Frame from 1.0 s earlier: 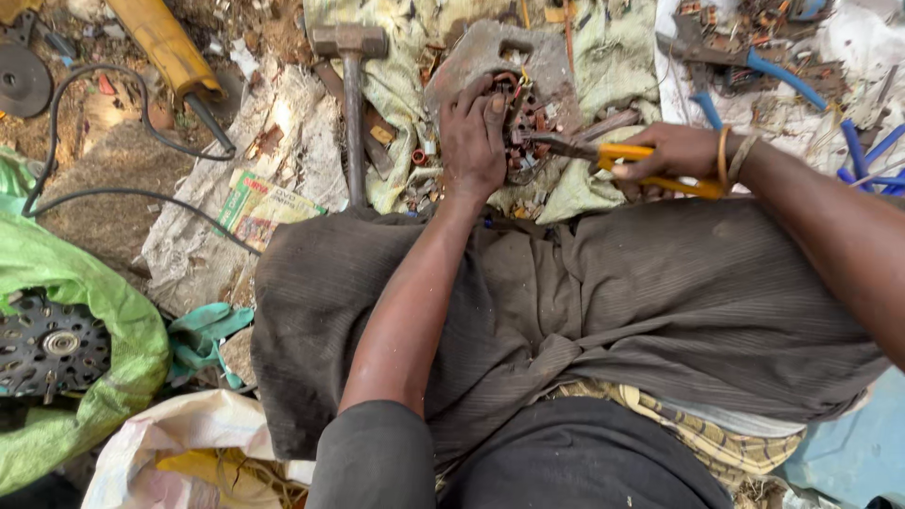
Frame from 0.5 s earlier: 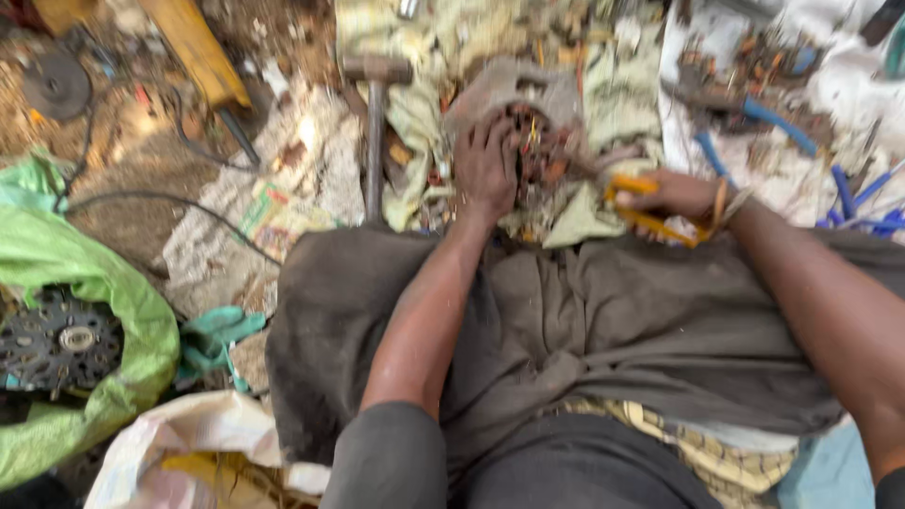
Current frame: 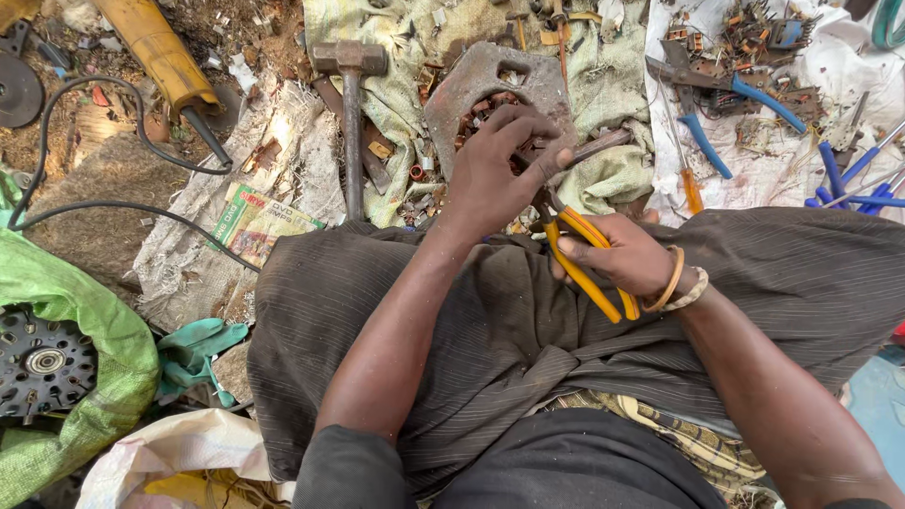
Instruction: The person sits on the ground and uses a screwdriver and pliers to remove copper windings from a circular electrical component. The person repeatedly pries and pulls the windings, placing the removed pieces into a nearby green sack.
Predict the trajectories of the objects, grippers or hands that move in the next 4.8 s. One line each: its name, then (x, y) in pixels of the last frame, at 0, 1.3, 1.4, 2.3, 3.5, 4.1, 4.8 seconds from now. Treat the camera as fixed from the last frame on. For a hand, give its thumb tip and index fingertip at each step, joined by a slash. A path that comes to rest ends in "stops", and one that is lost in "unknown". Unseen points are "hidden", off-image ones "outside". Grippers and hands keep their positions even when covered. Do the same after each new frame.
yellow-handled pliers: (570, 238) (563, 253) (571, 248) (623, 222) (590, 219) (587, 264) (620, 215)
circular motor stator with copper windings: (503, 133) (512, 156) (512, 155) (509, 149) (501, 151) (509, 148) (511, 148)
left hand: (575, 159)/(557, 128) (534, 129)/(513, 124) (535, 127)/(513, 119) (524, 134)/(522, 119) (366, 144)/(328, 122) (525, 117)/(521, 104) (548, 119)/(526, 118)
right hand: (562, 245)/(558, 260) (569, 253)/(551, 242) (570, 246)/(556, 234) (600, 235)/(595, 218) (596, 215)/(561, 194) (596, 270)/(571, 253) (613, 217)/(608, 227)

